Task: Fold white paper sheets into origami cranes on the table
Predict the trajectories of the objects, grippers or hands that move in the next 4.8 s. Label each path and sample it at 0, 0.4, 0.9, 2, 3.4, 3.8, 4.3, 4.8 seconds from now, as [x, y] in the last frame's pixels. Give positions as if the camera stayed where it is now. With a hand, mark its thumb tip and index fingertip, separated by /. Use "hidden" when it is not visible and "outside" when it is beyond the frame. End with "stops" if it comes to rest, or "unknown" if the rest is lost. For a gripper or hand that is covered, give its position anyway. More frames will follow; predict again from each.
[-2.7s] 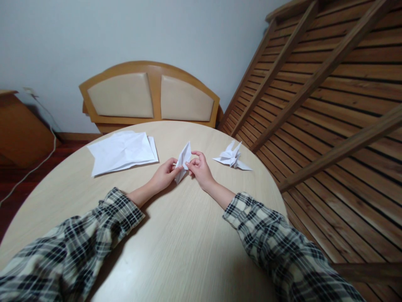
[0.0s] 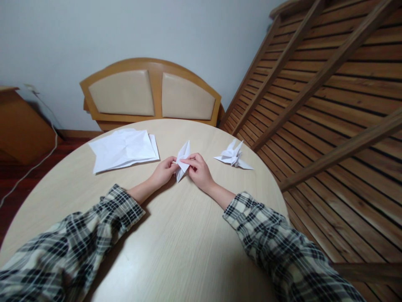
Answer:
right hand: [187, 166]/[178, 163] [188, 167]/[177, 163] [188, 168]/[176, 162] [189, 163]/[186, 154] [190, 161]/[188, 158] [186, 157]/[191, 167] [186, 159]/[192, 168] [189, 158]/[190, 167]

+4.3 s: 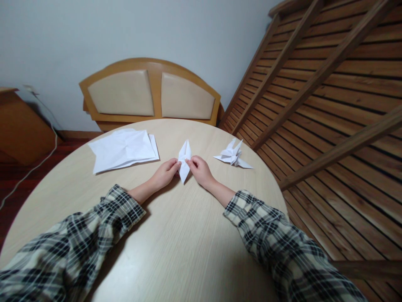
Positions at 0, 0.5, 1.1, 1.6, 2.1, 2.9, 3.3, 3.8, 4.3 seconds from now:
white origami crane: [184, 161] [184, 162] [183, 162] [183, 162] [183, 164] [184, 163] [185, 164] [188, 177] [190, 181]
right hand: [185, 159]/[192, 168] [188, 157]/[190, 167] [187, 159]/[190, 168] [187, 160]/[190, 168] [182, 162]/[184, 169] [183, 161]/[183, 165] [185, 161]/[185, 164] [182, 165]/[184, 164] [181, 168]/[183, 170]

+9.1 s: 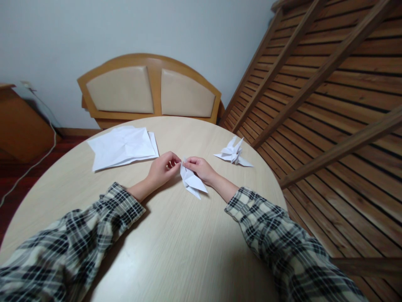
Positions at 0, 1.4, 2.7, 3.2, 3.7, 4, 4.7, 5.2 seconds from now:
white origami crane: [190, 178] [191, 177] [193, 179] [192, 176] [187, 165] [179, 160] [181, 163] [181, 163]
left hand: [180, 164]/[179, 165] [180, 161]/[179, 161] [184, 165]/[182, 171] [183, 162]/[180, 171] [181, 161]/[181, 164] [176, 154]/[175, 157] [180, 159]/[180, 160] [182, 159]/[180, 166]
right hand: [180, 165]/[184, 168] [182, 159]/[184, 162] [182, 161]/[184, 165] [188, 156]/[191, 160] [191, 152]/[188, 159] [185, 157]/[183, 165] [184, 158]/[186, 166] [185, 159]/[187, 167]

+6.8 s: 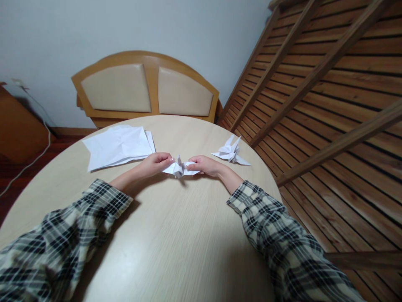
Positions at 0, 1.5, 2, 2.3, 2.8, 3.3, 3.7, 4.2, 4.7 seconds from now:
white origami crane: [180, 169] [179, 163] [181, 166] [179, 165] [181, 165] [181, 166] [178, 156] [198, 131] [217, 138]
left hand: [175, 163]/[172, 169] [172, 156]/[168, 164] [173, 160]/[169, 167] [172, 157]/[168, 166] [174, 159]/[170, 167] [174, 161]/[169, 167] [166, 149]/[165, 157] [152, 141]/[152, 152] [153, 142]/[153, 152]
right hand: [185, 168]/[189, 171] [184, 163]/[190, 166] [185, 165]/[189, 168] [183, 162]/[186, 167] [185, 166]/[187, 169] [186, 166]/[187, 169] [190, 154]/[191, 159] [203, 141]/[202, 144] [209, 143]/[211, 144]

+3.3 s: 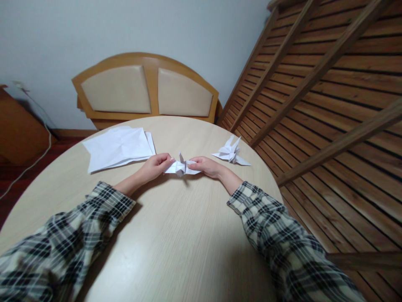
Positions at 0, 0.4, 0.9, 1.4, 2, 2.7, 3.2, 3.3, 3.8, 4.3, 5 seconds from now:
white origami crane: [182, 167] [179, 157] [198, 132] [217, 139] stops
creased white paper sheet: [119, 147] [119, 147] [119, 147] [119, 147] [119, 147] [119, 147] [120, 145] [120, 144] [125, 122] [183, 158] [183, 158]
left hand: [175, 162]/[169, 168] [166, 150]/[166, 159] [152, 142]/[153, 154] [153, 143]/[154, 153] [158, 145]/[157, 155] [144, 157]/[144, 149] [140, 156]/[142, 150] [138, 154]/[142, 149] [124, 142]/[126, 130] [174, 178]/[188, 172] [165, 161]/[167, 149]
right hand: [187, 167]/[187, 170] [191, 155]/[192, 160] [203, 142]/[203, 144] [209, 144]/[212, 145] [208, 144]/[202, 149] [208, 144]/[204, 149] [205, 143]/[201, 151] [204, 143]/[200, 151] [203, 145]/[200, 151] [197, 154]/[195, 152] [195, 160]/[194, 153]

